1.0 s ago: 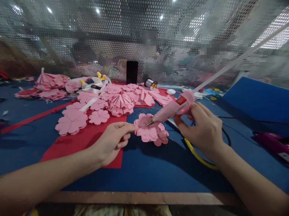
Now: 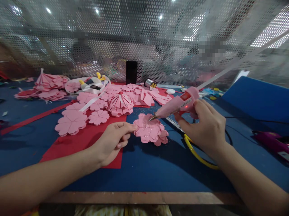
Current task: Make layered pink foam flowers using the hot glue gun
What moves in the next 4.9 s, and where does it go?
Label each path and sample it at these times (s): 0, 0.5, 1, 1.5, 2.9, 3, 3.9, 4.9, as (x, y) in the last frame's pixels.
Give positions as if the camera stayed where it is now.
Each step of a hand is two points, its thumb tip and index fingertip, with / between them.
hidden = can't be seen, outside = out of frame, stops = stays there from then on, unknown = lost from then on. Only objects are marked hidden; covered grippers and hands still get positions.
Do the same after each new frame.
pink hot glue gun: (178, 104) (177, 104) (173, 108) (175, 106) (181, 109) stops
small pink foam flower base: (147, 128) (145, 126) (142, 124) (145, 127) (119, 103) (117, 103) (113, 99) (113, 143)
left hand: (139, 128)/(131, 134) (137, 127)/(130, 131) (135, 125)/(127, 131) (138, 128)/(131, 132) (113, 99)/(111, 99) (112, 98)/(109, 99) (104, 95)/(102, 97) (110, 129)/(106, 124)
right hand: (179, 111)/(189, 116) (180, 111)/(187, 115) (177, 114)/(183, 118) (180, 113)/(183, 116) (161, 110)/(158, 111) (149, 114)/(145, 116) (126, 116)/(127, 122) (141, 123)/(141, 126)

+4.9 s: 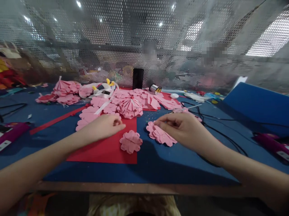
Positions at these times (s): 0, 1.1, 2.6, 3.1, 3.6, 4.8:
small pink foam flower base: (131, 142) (131, 142) (138, 129) (137, 128) (137, 128) (137, 130)
left hand: (127, 130)/(124, 125) (141, 126)/(125, 125) (138, 137)/(133, 125) (148, 151)/(154, 148) (151, 169)/(155, 164) (135, 137)/(134, 124)
right hand: (156, 124)/(154, 127) (157, 132)/(156, 141) unknown

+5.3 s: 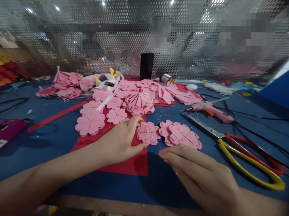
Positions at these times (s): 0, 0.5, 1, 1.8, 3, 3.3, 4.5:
small pink foam flower base: (149, 133) (150, 128) stops
left hand: (143, 145)/(142, 121) (147, 138)/(145, 119) (146, 140)/(149, 130) (151, 156)/(162, 144) (167, 176)/(158, 157) (174, 181)/(162, 149) (173, 180)/(160, 152)
right hand: (177, 163)/(161, 157) (175, 160)/(159, 159) (178, 169)/(160, 163) (174, 174)/(158, 166) (190, 191)/(183, 209) (173, 87)/(164, 90) (145, 81)/(147, 77)

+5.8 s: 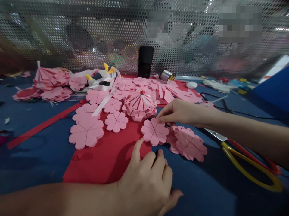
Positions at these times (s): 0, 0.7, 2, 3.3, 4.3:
left hand: (182, 192)/(168, 164) (182, 192)/(169, 165) (182, 192)/(169, 163) (187, 204)/(166, 172) (175, 182)/(161, 138)
right hand: (156, 122)/(157, 126) (156, 123)/(157, 126) (156, 126)/(157, 125) (177, 130)/(173, 134) (183, 134)/(164, 136)

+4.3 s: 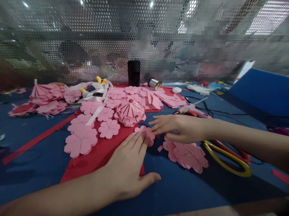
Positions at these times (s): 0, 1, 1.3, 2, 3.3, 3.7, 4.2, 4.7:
pink hot glue gun: (191, 110) (191, 110) (191, 110) (196, 105) (194, 120) (202, 120) (200, 109) (206, 114)
small pink foam flower layer: (145, 135) (140, 128) (143, 131) (139, 129) stops
stack of pink foam flower cutouts: (182, 154) (187, 149) (180, 152) (180, 152) (180, 152) (180, 152) (182, 151) (184, 151)
large pink foam flower cutout: (190, 154) (203, 149) (189, 151) (189, 151) (189, 151) (189, 151) (195, 149) (200, 151)
left hand: (160, 176)/(149, 140) (144, 142)/(151, 127) (148, 145)/(154, 130) (182, 172)/(172, 135) (179, 167)/(173, 137) (178, 163)/(173, 137) (186, 168)/(182, 126) (181, 157)/(189, 125)
right hand: (165, 134)/(150, 137) (201, 162)/(190, 125) (192, 122)/(191, 117) (198, 112)/(200, 110) (206, 121)/(203, 121) (206, 120)/(202, 115) (199, 115)/(212, 119) (212, 112)/(206, 114)

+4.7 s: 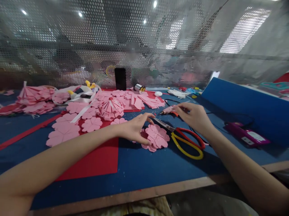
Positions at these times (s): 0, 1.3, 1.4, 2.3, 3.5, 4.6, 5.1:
stack of pink foam flower cutouts: (152, 140) (137, 108) (136, 108) (133, 109) stops
large pink foam flower cutout: (158, 136) (165, 116) (159, 123) (143, 139) (124, 151) (122, 154) (121, 157)
left hand: (149, 144)/(157, 119) (139, 116)/(140, 97) (131, 108)/(131, 103) (108, 176)/(116, 177) (120, 172)/(125, 170) (122, 168)/(118, 153) (120, 155)/(121, 143)
right hand: (175, 108)/(173, 111) (174, 116)/(180, 123) (169, 121)/(173, 127) (152, 132)/(156, 137) (134, 138)/(135, 138) (134, 160)/(128, 160) (137, 167)/(130, 168)

